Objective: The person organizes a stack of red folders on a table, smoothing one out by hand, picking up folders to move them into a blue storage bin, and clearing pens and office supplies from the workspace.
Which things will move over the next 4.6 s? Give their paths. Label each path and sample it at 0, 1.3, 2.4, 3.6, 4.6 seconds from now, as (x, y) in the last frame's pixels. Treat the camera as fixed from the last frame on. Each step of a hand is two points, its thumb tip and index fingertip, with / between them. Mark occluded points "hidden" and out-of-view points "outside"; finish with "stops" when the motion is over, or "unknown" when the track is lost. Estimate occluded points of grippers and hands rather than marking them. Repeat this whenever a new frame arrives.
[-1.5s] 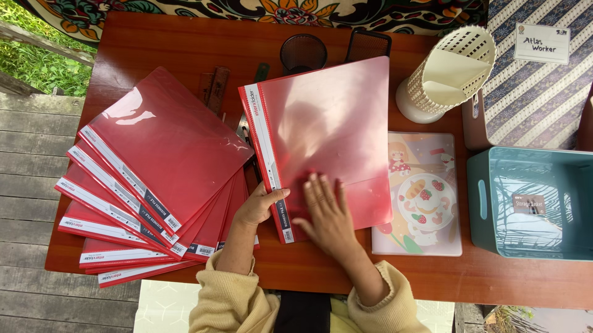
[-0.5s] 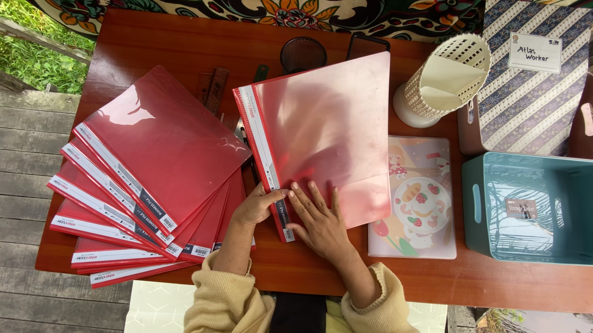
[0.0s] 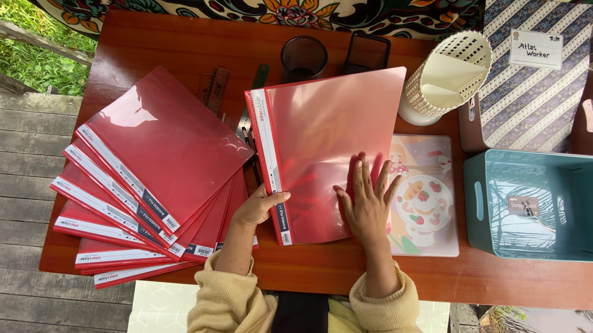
red plastic folder with clear cover: (324, 155) (320, 154) (429, 141) (449, 164) (539, 171)
left hand: (286, 195)/(282, 187) (289, 189)/(289, 174) (354, 204)/(347, 213) (404, 193)/(396, 167) (524, 235)/(537, 199)
right hand: (337, 190)/(361, 161) (379, 190)/(385, 184) (433, 222)/(450, 206) (492, 244)/(511, 229) outside

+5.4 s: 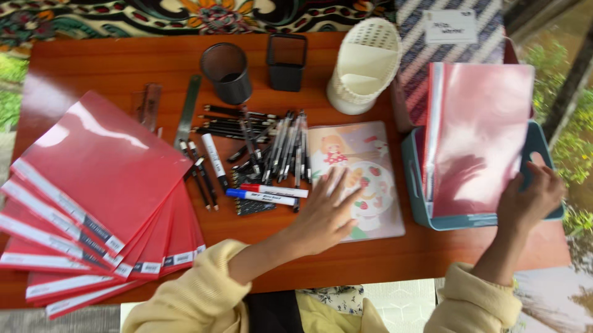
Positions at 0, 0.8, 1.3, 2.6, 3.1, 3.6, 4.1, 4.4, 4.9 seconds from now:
red plastic folder with clear cover: (102, 170) (126, 172) (84, 153) (239, 126) (253, 132) (246, 134) (254, 136) stops
left hand: (355, 222)/(361, 188) (111, 223)/(50, 221) (80, 236)/(52, 223) (208, 196)/(198, 172) (215, 193)/(214, 177) (216, 195)/(213, 178) (218, 196)/(216, 178) (219, 196)/(219, 185) (215, 197)/(215, 181)
right hand: (518, 185)/(525, 175) (223, 221)/(210, 211) (233, 214)/(226, 204) (293, 181)/(300, 164) (303, 182)/(310, 171) (298, 181)/(308, 159) (221, 227)/(218, 194) (243, 199)/(251, 166) (220, 228)/(222, 191)

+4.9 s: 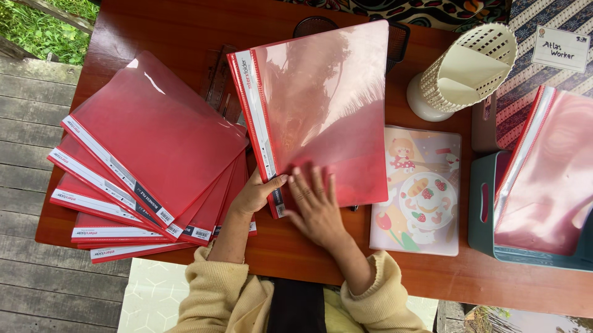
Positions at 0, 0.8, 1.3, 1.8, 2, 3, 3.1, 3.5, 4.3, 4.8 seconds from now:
red plastic folder with clear cover: (315, 118) (312, 118) (311, 122) (312, 124) (313, 127) (329, 150) (330, 150) (337, 155) (348, 157) (340, 160)
left hand: (282, 176)/(282, 160) (279, 181)/(278, 159) (278, 186)/(277, 159) (274, 188)/(274, 160) (275, 189)/(280, 173) (280, 198)/(285, 181) (281, 199)/(286, 181) (279, 199)/(288, 183) (285, 203)/(293, 179) (284, 203)/(292, 186)
right hand: (285, 210)/(296, 174) (287, 211)/(295, 177) (342, 175)/(365, 150) (289, 210)/(299, 174) (331, 181)/(360, 151) (349, 184)/(383, 157) (359, 180)/(396, 156) (275, 219)/(293, 178) (254, 165)/(287, 107) (342, 106)/(393, 59)

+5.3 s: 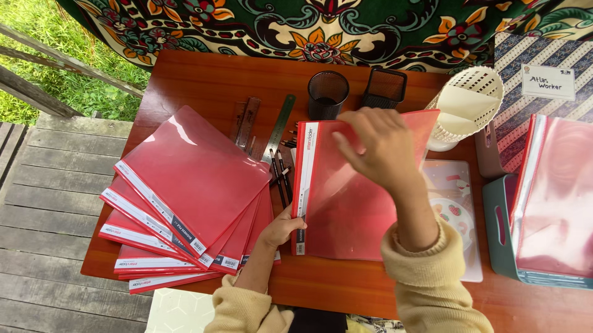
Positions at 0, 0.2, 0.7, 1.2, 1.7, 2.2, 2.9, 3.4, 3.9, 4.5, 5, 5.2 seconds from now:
red plastic folder with clear cover: (357, 185) (354, 191) (359, 191) (359, 193) (319, 147) (318, 145) (285, 171) (281, 181) (285, 184) (306, 176) (327, 176) (324, 173)
left hand: (304, 223)/(309, 206) (303, 223)/(309, 206) (304, 222)/(312, 209) (304, 223)/(311, 208) (291, 199)/(288, 195) (295, 199)/(292, 194) (248, 219)/(270, 175) (284, 217)/(282, 187) (285, 224)/(282, 199) (291, 202)/(293, 188) (297, 207)/(302, 199) (292, 211)/(298, 195)
right hand: (338, 132)/(344, 118) (394, 130)/(401, 117) (431, 141)/(444, 130) (426, 159)/(418, 156) (393, 201)/(389, 197) (391, 207)/(392, 191) (301, 263)/(291, 244) (342, 217)/(350, 197) (347, 207)/(355, 188) (359, 215)/(383, 208) (320, 214)/(353, 186) (283, 249)/(296, 208)

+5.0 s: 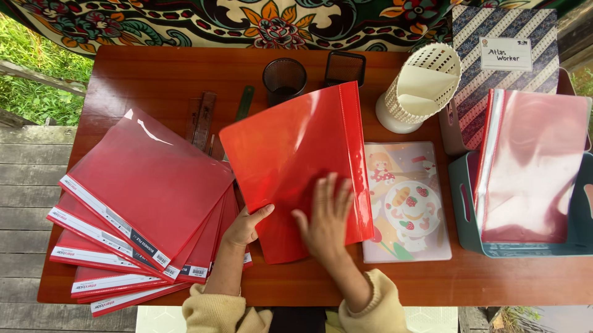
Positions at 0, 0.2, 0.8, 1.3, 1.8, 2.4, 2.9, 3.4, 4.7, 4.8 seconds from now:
red plastic folder with clear cover: (299, 169) (296, 167) (293, 168) (294, 171) (295, 168) (309, 178) (301, 171) (287, 169) (278, 182) (288, 196)
left hand: (270, 205)/(275, 195) (265, 209)/(271, 192) (267, 206)/(273, 194) (269, 210)/(275, 199) (265, 210)/(267, 191) (276, 213)/(282, 200) (275, 212)/(282, 200) (244, 213)/(266, 191) (259, 200)/(263, 168) (257, 200)/(263, 167)
right hand: (293, 211)/(323, 179) (257, 251)/(267, 207) (283, 223)/(308, 183) (320, 195)/(347, 165) (251, 216)/(264, 168) (281, 169)/(319, 121) (289, 146)/(329, 107) (229, 234)/(232, 179) (318, 224)/(309, 194) (340, 218)/(337, 186)

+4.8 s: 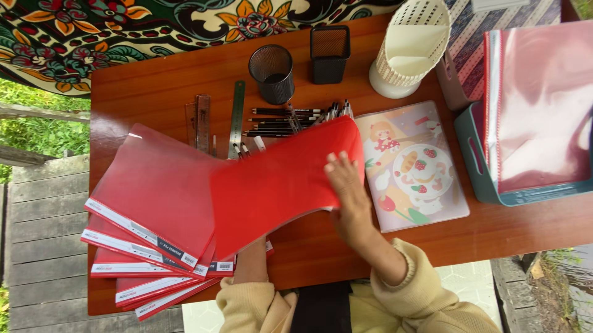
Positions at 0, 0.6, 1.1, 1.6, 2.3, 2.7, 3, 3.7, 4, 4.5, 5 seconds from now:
red plastic folder with clear cover: (285, 183) (369, 103) (481, 135) (482, 151) (469, 143) (421, 141) (396, 155) (381, 160) (393, 157) (393, 175) (393, 179)
left hand: (256, 192)/(259, 161) (305, 183)/(292, 153) (387, 176)/(386, 163) (387, 177)/(383, 178) (380, 178)/(372, 186) (373, 172)/(364, 145) (363, 177)/(349, 153) (349, 186)/(342, 159) (341, 196)/(340, 167) (352, 204)/(350, 194) (352, 207)/(354, 194)
right hand: (339, 197)/(329, 165) (419, 169)/(410, 154) (442, 185)/(449, 173) (447, 188)/(446, 183) (441, 189)/(440, 181) (450, 199)/(483, 175) (393, 202)/(430, 173) (428, 193)/(461, 169) (445, 194)/(469, 170) (380, 196)/(409, 171) (413, 176)/(455, 152)

